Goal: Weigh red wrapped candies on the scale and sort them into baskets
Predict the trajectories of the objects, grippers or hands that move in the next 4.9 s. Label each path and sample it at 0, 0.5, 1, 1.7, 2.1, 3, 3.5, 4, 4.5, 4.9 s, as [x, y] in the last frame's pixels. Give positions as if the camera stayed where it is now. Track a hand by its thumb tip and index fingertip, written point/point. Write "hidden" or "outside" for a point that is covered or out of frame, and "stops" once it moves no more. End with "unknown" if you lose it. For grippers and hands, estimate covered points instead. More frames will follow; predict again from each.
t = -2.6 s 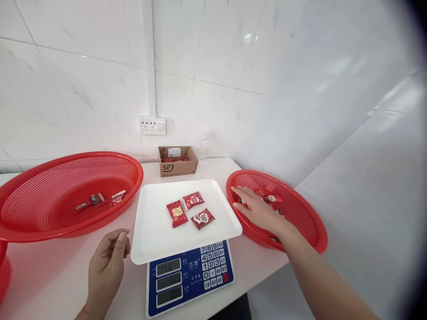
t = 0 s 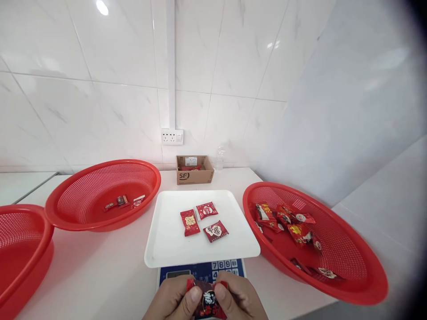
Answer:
red candy with gold label: [190, 222] [190, 222] [190, 222] [190, 222] [190, 222] hidden hidden hidden hidden [181, 218]
red candy with dark label: hidden [206, 294] [201, 294] [204, 234] [205, 223] [200, 236] [198, 235] [198, 233] hidden hidden

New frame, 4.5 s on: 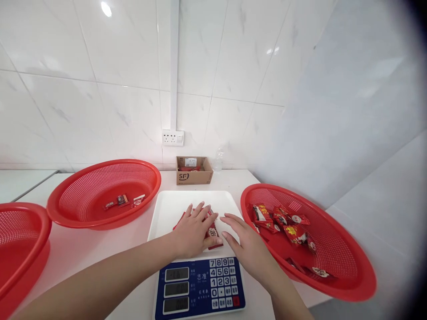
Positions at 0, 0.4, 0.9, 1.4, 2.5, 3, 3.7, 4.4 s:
red candy with gold label: hidden [181, 215] hidden hidden [202, 208] [200, 209] [198, 204] [200, 207]
red candy with white floral print: [203, 213] [203, 212] [202, 212] [211, 221] [206, 224] [203, 220] [206, 226] [214, 220]
red candy with white heart label: [213, 234] [210, 234] [201, 231] [197, 234] [192, 234] [191, 235] [192, 238] [191, 230]
left hand: [221, 239]/[218, 215] [216, 232]/[217, 217] [206, 221]/[200, 202] [211, 237]/[215, 214] [199, 239]/[202, 208] [196, 224]/[198, 204] [206, 239]/[206, 208] [203, 223]/[203, 200]
right hand: [225, 231]/[218, 218] [242, 237]/[236, 224] [240, 246]/[234, 231] [244, 249]/[238, 234] [208, 235]/[201, 219] [203, 246]/[195, 224] [208, 238]/[199, 226] [218, 231]/[209, 218]

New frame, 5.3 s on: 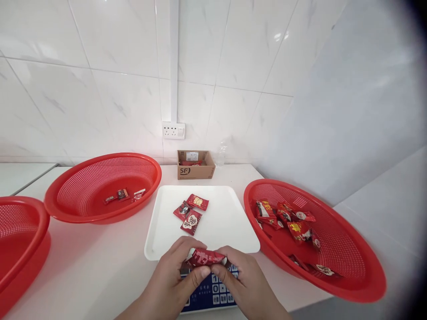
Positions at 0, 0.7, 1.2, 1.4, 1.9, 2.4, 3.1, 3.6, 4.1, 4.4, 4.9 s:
red candy with white floral print: [206, 258] [215, 225] [212, 218] [210, 216] [205, 217] [205, 217] [205, 217] [205, 217] [205, 217] [205, 217] hidden
left hand: [208, 265]/[208, 254] [202, 252]/[200, 226] [198, 258]/[199, 241] [200, 258]/[201, 238] [189, 265]/[194, 248] outside/[156, 314] outside outside [155, 285]/[165, 274] [175, 233]/[185, 219] [187, 213]/[194, 204]
right hand: [211, 261]/[209, 267] [222, 228]/[219, 218] [217, 223]/[218, 221] [210, 218]/[214, 217] [240, 239]/[239, 227] [280, 260]/[274, 244] [283, 261]/[274, 245] [284, 261]/[275, 245] [283, 259]/[274, 243] [237, 242]/[233, 224] [201, 234]/[191, 223]

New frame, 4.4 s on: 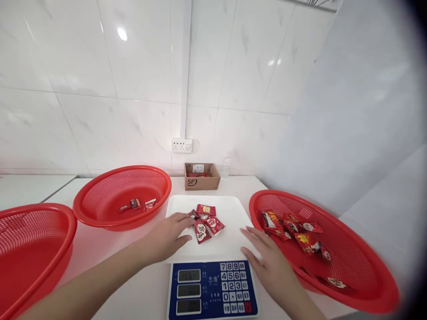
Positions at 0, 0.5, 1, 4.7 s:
red candy with white heart label: [202, 231] [207, 228] [211, 229] [210, 231]
left hand: [188, 237]/[196, 226] [197, 220]/[203, 213] [199, 222]/[206, 214] [151, 208]/[158, 198]
right hand: [246, 248]/[241, 232] [212, 241]/[202, 231] [217, 234]/[206, 227] [231, 241]/[224, 233]

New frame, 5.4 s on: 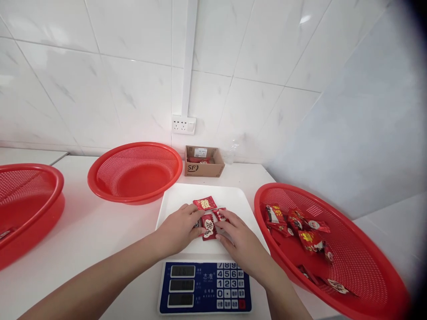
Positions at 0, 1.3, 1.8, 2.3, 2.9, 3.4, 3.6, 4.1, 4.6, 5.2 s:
red candy with white floral print: [219, 214] [225, 221] stops
red candy with white heart label: [208, 227] [217, 226] [215, 218] [216, 222] [219, 217] [219, 215] [220, 216] [220, 216] [217, 219] [215, 218]
red candy with dark label: [198, 223] [203, 228] [207, 240] [214, 242] [220, 237] [214, 230] [216, 234] [216, 236] [214, 238] [212, 237]
left hand: [204, 229]/[207, 218] [220, 226]/[210, 221] [218, 218]/[216, 220] [215, 221]/[215, 221] [222, 234]/[218, 220] [217, 231]/[211, 215] [217, 230]/[212, 217] [211, 224]/[205, 236] [206, 218]/[204, 232] [205, 216]/[201, 231]
right hand: [220, 234]/[212, 227] [220, 229]/[214, 223] [211, 242]/[208, 232] [222, 232]/[216, 227] [224, 219]/[223, 228] [223, 219]/[221, 229] [224, 219]/[225, 232] [224, 220]/[227, 235] [221, 221]/[224, 234] [218, 225]/[217, 236]

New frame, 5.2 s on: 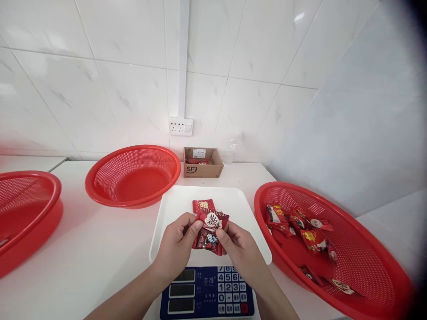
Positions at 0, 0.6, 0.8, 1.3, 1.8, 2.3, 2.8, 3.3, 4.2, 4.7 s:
red candy with gold label: [204, 206] [204, 206] [204, 206] [204, 206] [207, 206] [197, 209] [207, 229] [207, 236] [204, 245] [156, 199]
red candy with white floral print: [224, 223] [224, 223] [224, 223] [224, 223] [221, 223] [222, 223] [221, 216] [216, 218] [214, 225] [156, 179]
red candy with white heart label: [212, 220] [214, 221] [213, 222] [141, 170] [131, 175] stops
red candy with dark label: [209, 241] [214, 244] [213, 246] [147, 182] [149, 181] [149, 181] [149, 181] [149, 181] [149, 181] hidden
left hand: [203, 219]/[199, 234] [204, 220]/[199, 237] [206, 222]/[200, 242] [146, 173]/[137, 182] [208, 211]/[204, 207] [202, 210]/[192, 208] [213, 233]/[204, 222] [210, 237]/[205, 232] [204, 218]/[194, 232] [148, 183]/[144, 196]
right hand: [216, 227]/[216, 238] [220, 228]/[228, 245] [220, 228]/[232, 248] [237, 234]/[232, 246] [222, 228]/[221, 217] [226, 228]/[219, 214] [224, 222]/[221, 212] [225, 220]/[219, 212] [211, 230]/[208, 232] [224, 235]/[221, 240]

